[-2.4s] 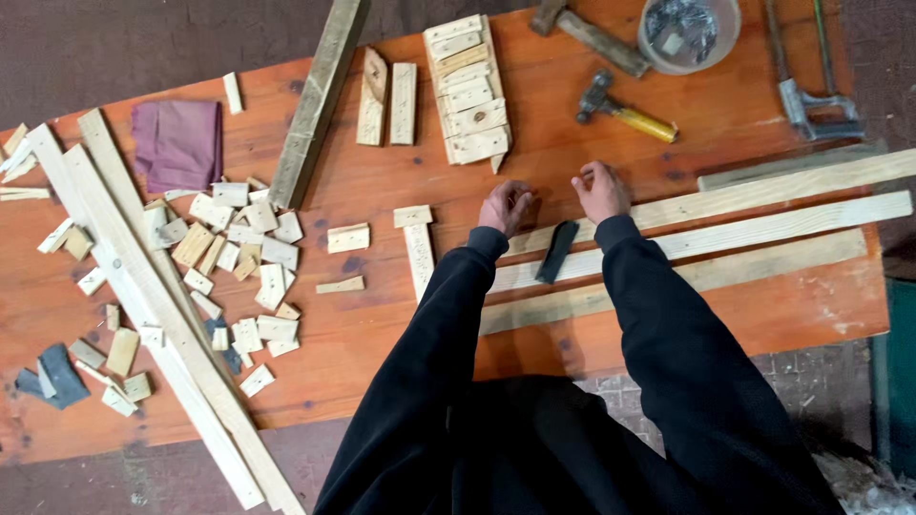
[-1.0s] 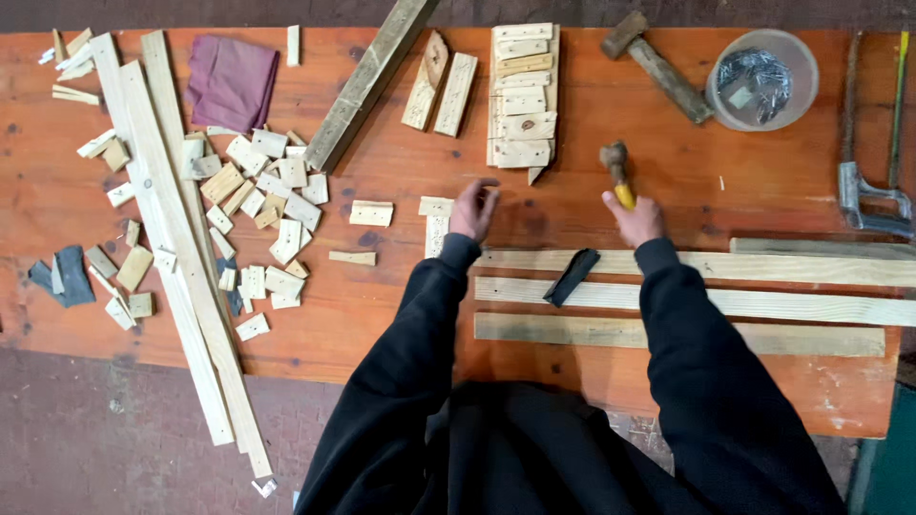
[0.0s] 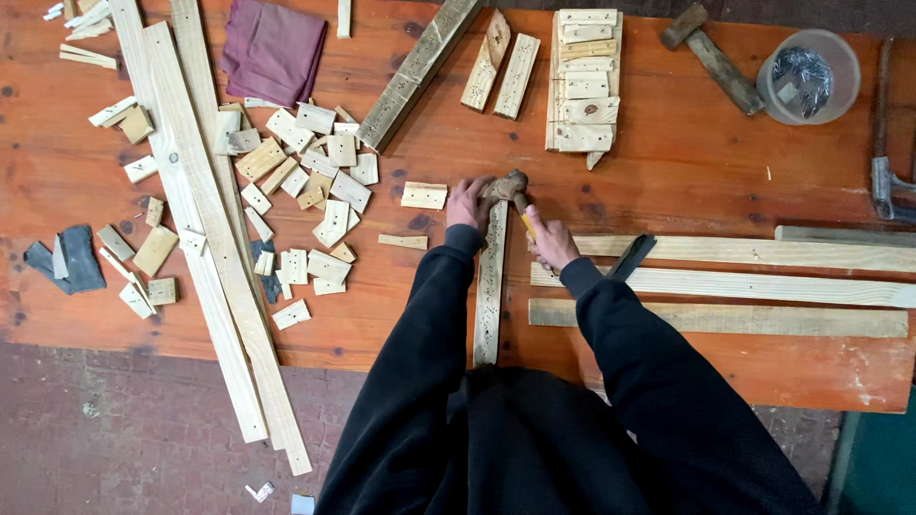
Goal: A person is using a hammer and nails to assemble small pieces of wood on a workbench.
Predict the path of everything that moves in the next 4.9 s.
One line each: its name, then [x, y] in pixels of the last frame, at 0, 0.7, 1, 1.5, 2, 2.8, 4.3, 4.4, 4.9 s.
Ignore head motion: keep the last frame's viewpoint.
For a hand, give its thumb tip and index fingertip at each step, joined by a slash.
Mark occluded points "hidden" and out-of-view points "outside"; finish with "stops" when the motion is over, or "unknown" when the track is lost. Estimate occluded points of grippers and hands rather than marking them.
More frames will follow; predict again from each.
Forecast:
yellow-handled hammer: [521, 207] [522, 207] [524, 208] [518, 209] [515, 207] [517, 210] [559, 246] [564, 240] [579, 263]
left hand: [498, 198]/[495, 176] [493, 199]/[490, 183] [493, 200]/[492, 182] [495, 198]/[492, 181] [494, 199]/[488, 186] [496, 203]/[491, 186] [506, 188]/[493, 171] [507, 188]/[493, 172] [517, 254]/[483, 228]
right hand: [528, 205]/[532, 243] [531, 203]/[523, 244] [534, 205]/[524, 245] [528, 204]/[520, 245] [519, 205]/[523, 244] [526, 209]/[521, 248] [556, 252]/[556, 283] [552, 256]/[562, 275] [569, 287]/[584, 286]

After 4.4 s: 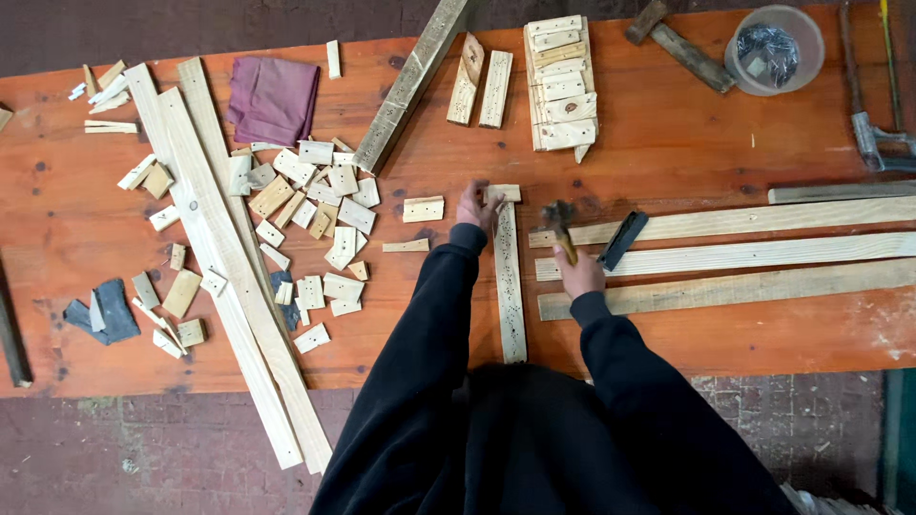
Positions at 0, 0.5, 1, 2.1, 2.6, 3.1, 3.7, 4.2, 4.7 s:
yellow-handled hammer: [563, 232] [581, 252] stops
left hand: [502, 191]/[487, 178] [519, 250]/[483, 231] [510, 261]/[481, 232] [483, 277]/[463, 257] [411, 272]/[399, 255] [348, 270]/[328, 247] [342, 272]/[319, 238] [333, 277]/[315, 251] [338, 274]/[321, 251]
right hand: [553, 248]/[566, 266] [575, 277]/[590, 275] [570, 280]/[588, 277] [522, 288]/[532, 274] [426, 287]/[435, 277] [375, 283]/[386, 275] [340, 276]/[337, 265] [357, 259]/[357, 239] [364, 262]/[370, 244]

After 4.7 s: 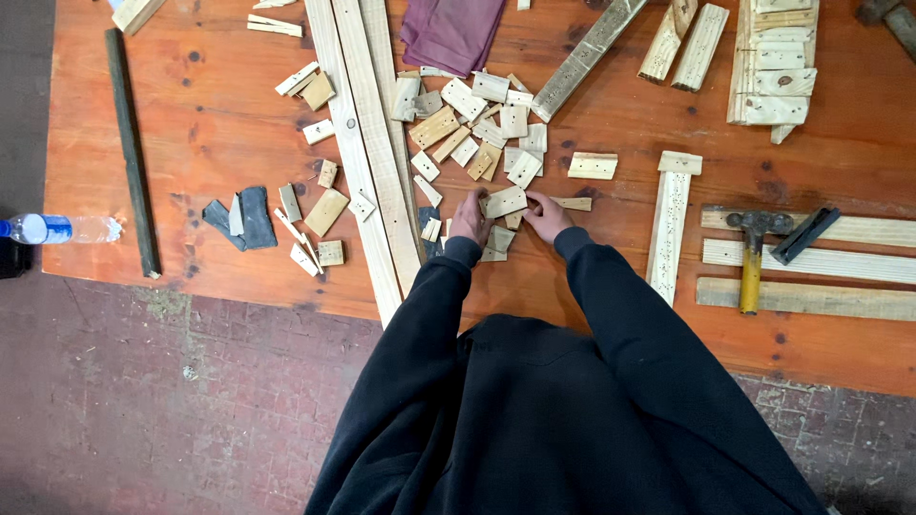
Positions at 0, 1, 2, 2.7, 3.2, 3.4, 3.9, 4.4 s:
small pale wood block: [465, 152] [467, 149] [648, 205] [685, 188] [686, 186] [688, 186] [693, 187] [683, 186]
left hand: [493, 220]/[485, 192] [467, 169]/[458, 141] [630, 218]/[641, 188] [664, 199]/[671, 175] [662, 195]/[669, 174] [665, 194]/[669, 176] [670, 186]/[675, 174] [665, 189]/[664, 179]
right hand: [521, 212]/[525, 195] [540, 214]/[544, 204] [663, 219]/[675, 197] [698, 203]/[705, 181] [699, 199]/[709, 180] [701, 199]/[709, 181] [712, 188]/[704, 194] [700, 192]/[697, 193]

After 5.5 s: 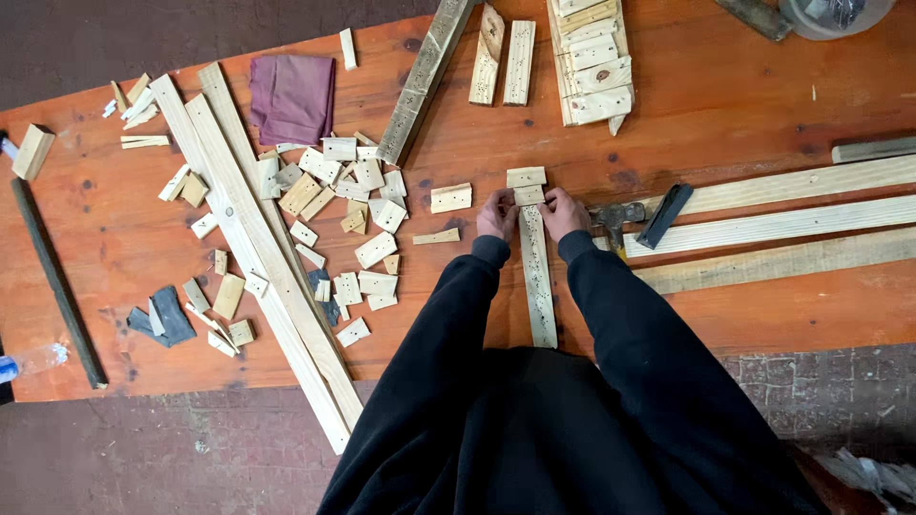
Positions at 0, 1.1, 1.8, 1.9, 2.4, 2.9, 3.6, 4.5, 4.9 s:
left hand: [517, 205]/[512, 192] [532, 240]/[532, 234] [561, 249]/[562, 244] [572, 244]/[575, 239] [697, 182]/[690, 179] [781, 92]/[775, 91] [791, 64]/[784, 64] [786, 85]/[778, 85] [796, 88]/[790, 87]
right hand: [539, 206]/[545, 200] [565, 256]/[568, 252] [599, 255]/[600, 249] [615, 247]/[615, 242] [750, 183]/[747, 177] [842, 71]/[847, 64] outside [838, 11]/outside [855, 8]/[859, 6]

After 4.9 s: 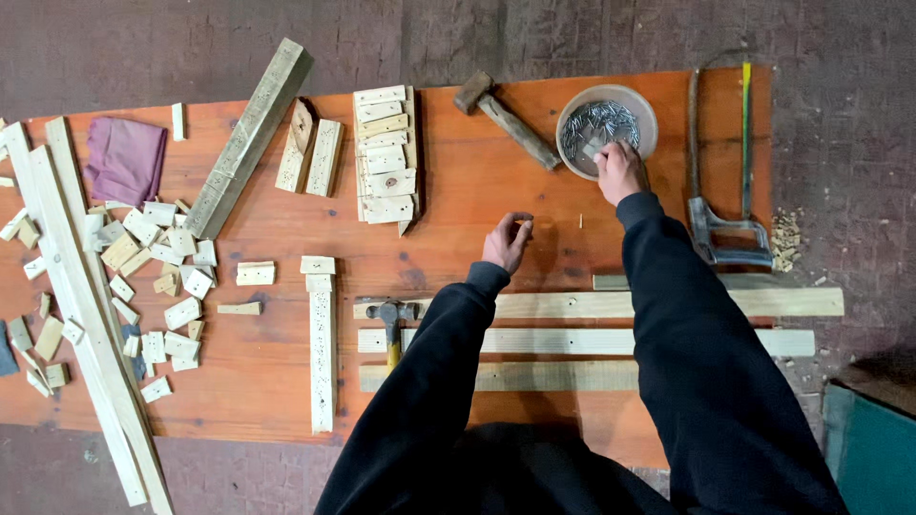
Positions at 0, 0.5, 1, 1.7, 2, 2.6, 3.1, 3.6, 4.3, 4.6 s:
left hand: [530, 223]/[532, 219] [544, 268]/[540, 257] [485, 325]/[485, 322] [331, 348]/[332, 345] [316, 331]/[316, 326] [301, 287]/[304, 284] [312, 279]/[309, 278] stops
right hand: [597, 155]/[603, 152] [544, 261]/[552, 259] [474, 328]/[486, 329] [318, 359]/[328, 356] [312, 362]/[322, 357] [358, 356]/[366, 352] [366, 353]/[372, 353] [364, 353]/[371, 355] [368, 350]/[373, 352] [374, 349]/[383, 347]

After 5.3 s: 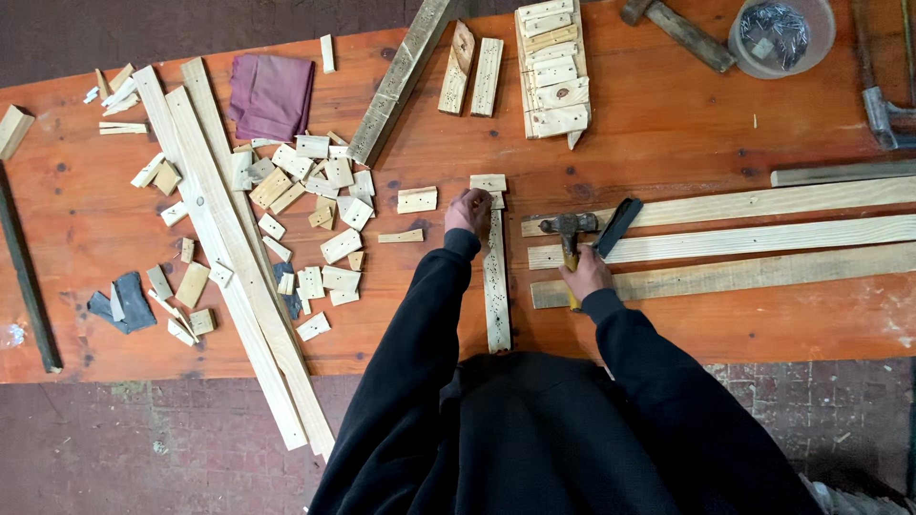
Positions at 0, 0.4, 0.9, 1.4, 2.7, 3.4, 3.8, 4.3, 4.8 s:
yellow-handled hammer: [570, 243] [573, 238] [555, 236] [504, 205] [491, 207] [484, 207] [479, 206] [479, 204] [517, 207]
left hand: [487, 200]/[487, 200] [489, 199]/[489, 200] [488, 202]/[488, 201] [489, 202]/[488, 201] [484, 204]/[481, 200] [509, 245]/[476, 226] stops
right hand: [562, 268]/[577, 250] [570, 260]/[584, 245] [546, 248]/[558, 244] [514, 199]/[515, 232] [503, 200]/[508, 231] [498, 206]/[504, 235] [492, 206]/[500, 238] [496, 204]/[502, 237] [524, 206]/[529, 236]

